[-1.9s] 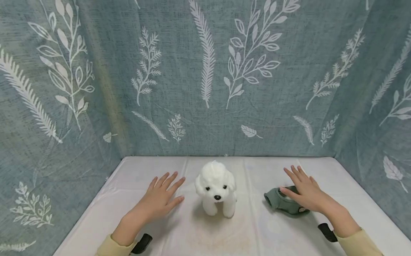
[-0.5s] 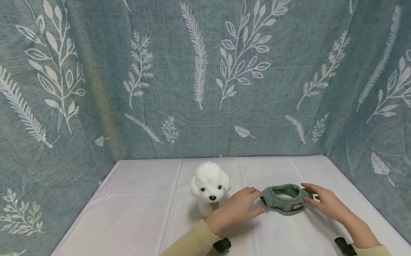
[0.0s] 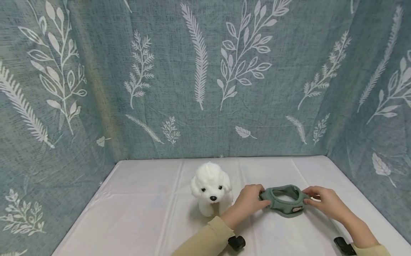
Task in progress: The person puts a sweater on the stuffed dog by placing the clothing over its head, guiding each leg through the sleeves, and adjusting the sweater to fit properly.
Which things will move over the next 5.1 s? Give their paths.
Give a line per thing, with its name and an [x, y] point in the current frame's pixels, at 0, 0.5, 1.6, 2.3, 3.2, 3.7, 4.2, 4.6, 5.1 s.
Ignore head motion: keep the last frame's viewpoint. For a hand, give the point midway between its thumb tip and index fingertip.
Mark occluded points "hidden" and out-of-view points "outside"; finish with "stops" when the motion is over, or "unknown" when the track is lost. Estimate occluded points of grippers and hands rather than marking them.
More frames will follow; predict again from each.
small green sweater with badge: [284, 201] [283, 200] [253, 176] [221, 167] [208, 175] stops
left hand: [258, 194] [256, 195] [225, 167] [193, 159] [180, 165] [181, 172] [179, 177] [191, 189] [190, 186]
right hand: [291, 196] [290, 195] [265, 172] [236, 160] [219, 163] [220, 167] [229, 169] [222, 181] [218, 183]

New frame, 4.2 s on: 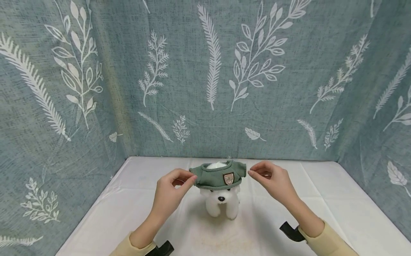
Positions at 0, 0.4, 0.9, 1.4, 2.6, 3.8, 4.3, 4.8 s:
white stuffed dog: [221, 193] [221, 193] [221, 193] [221, 193] [221, 193] [217, 186] stops
small green sweater with badge: [218, 176] [218, 176] [218, 175] [220, 180] [220, 189] [220, 192] [220, 194] [221, 195]
left hand: [189, 176] [200, 188] [200, 185] [196, 191] [184, 175] [201, 173] [200, 177] [200, 180]
right hand: [239, 170] [231, 182] [227, 183] [230, 190] [236, 182] [219, 174] [222, 176] [224, 177]

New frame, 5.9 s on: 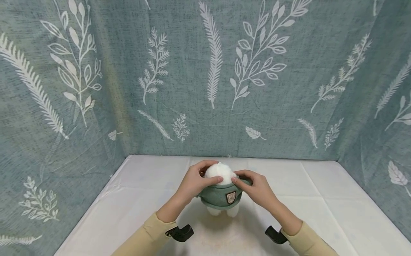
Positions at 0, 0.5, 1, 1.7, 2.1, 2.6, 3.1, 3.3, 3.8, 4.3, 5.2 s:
small green sweater with badge: [222, 194] [221, 194] [223, 194] [223, 195] [223, 195] [224, 199] [223, 202] [223, 203] [222, 206] stops
right hand: [224, 175] [229, 177] [221, 201] [218, 200] [220, 200] [222, 209] [222, 215] [222, 217] [221, 220] [219, 219] [223, 206]

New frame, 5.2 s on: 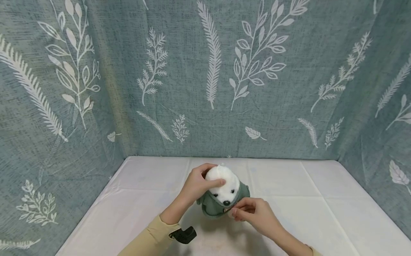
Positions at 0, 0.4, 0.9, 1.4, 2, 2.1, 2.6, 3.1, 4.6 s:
left hand: [214, 172] [215, 171] [215, 170] [215, 171] [214, 171] [214, 171] [212, 169] [208, 169] [194, 184]
right hand: [223, 206] [234, 180] [232, 183] [234, 187] [232, 190] [232, 188] [228, 170] [217, 169] [215, 170]

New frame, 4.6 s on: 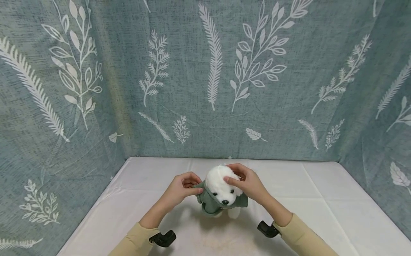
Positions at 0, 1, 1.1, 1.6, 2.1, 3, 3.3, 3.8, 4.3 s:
white stuffed dog: [223, 191] [222, 192] [222, 191] [221, 191] [221, 191] [221, 191] [222, 191] [224, 192] [232, 195]
small green sweater with badge: [218, 206] [221, 207] [221, 207] [221, 206] [222, 204] [222, 205] [222, 206] [225, 207] [233, 205]
left hand: [195, 185] [198, 192] [198, 191] [196, 191] [192, 185] [200, 174] [204, 177] [207, 175] [208, 175]
right hand: [216, 171] [217, 172] [219, 171] [232, 186] [237, 183] [231, 179] [226, 183] [227, 181] [228, 176]

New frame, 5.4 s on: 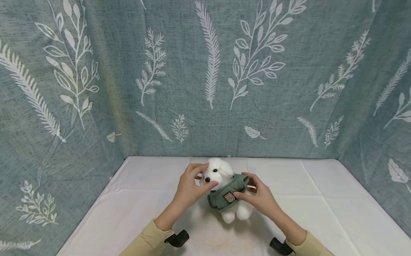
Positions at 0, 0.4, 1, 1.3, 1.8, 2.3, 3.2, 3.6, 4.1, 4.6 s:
small green sweater with badge: [228, 193] [224, 189] [223, 188] [223, 188] [224, 187] [227, 183] [233, 190] [228, 196] stops
left hand: [205, 171] [203, 172] [204, 176] [205, 175] [205, 172] [218, 188] [227, 203] [217, 188] [211, 194] [211, 196]
right hand: [229, 180] [225, 184] [224, 184] [225, 184] [230, 181] [236, 190] [230, 194] [230, 200] [234, 208] [233, 207]

